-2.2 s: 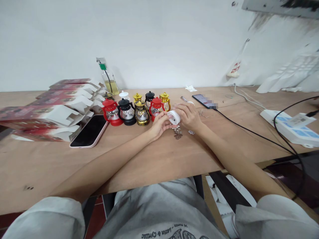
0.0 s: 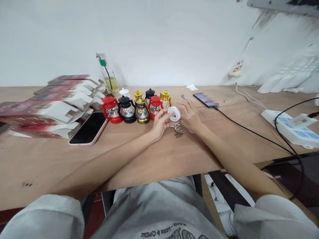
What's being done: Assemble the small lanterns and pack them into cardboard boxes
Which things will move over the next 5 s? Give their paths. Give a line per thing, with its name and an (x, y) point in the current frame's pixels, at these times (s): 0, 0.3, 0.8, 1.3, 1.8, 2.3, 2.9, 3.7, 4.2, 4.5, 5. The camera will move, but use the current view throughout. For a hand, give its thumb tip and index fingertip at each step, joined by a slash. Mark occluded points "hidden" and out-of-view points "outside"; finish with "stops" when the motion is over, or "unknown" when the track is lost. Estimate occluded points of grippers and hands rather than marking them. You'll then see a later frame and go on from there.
right hand: (177, 111)/(173, 107) (177, 111)/(173, 108) (177, 112)/(173, 109) (176, 113)/(171, 110) (176, 113)/(172, 109) (175, 115)/(171, 111) (174, 116)/(169, 113) (176, 112)/(173, 108) (176, 113)/(173, 108) (176, 114)/(170, 110) (175, 115)/(168, 112)

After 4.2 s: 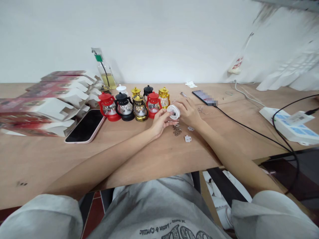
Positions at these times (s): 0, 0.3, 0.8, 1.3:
left hand: (173, 113)/(171, 113) (171, 113)/(169, 114) (171, 113)/(168, 114) (169, 118)/(169, 113)
right hand: (175, 110)/(171, 105) (174, 111)/(169, 108) stops

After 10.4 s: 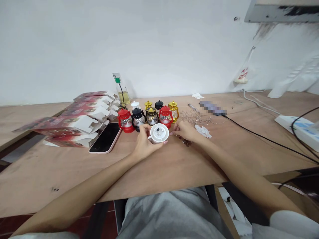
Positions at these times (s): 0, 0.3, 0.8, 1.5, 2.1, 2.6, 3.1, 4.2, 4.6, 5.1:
left hand: (165, 142)/(151, 130) (165, 141)/(149, 130) (166, 142)/(153, 130) (167, 142)/(161, 131) (167, 143)/(162, 133) (156, 135)/(151, 125) (159, 136)/(153, 126) stops
right hand: (170, 134)/(174, 134) (171, 133)/(174, 131) (172, 130)/(174, 130) (170, 131)/(171, 130) (171, 128)/(172, 128) (170, 124)/(167, 125) (162, 131)/(162, 133) (175, 136)/(177, 134) (176, 136)/(179, 134) (184, 136)/(180, 135)

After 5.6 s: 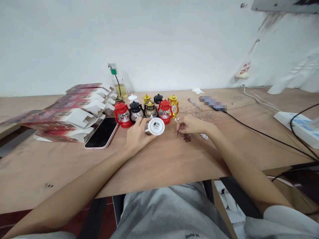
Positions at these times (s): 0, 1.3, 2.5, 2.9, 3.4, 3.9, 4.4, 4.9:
right hand: (182, 132)/(178, 134) (180, 137)/(174, 137) (176, 133)/(174, 134) (177, 131)/(174, 132) (177, 128)/(173, 130) (163, 126)/(168, 129) (165, 125)/(166, 130) (167, 125)/(167, 130)

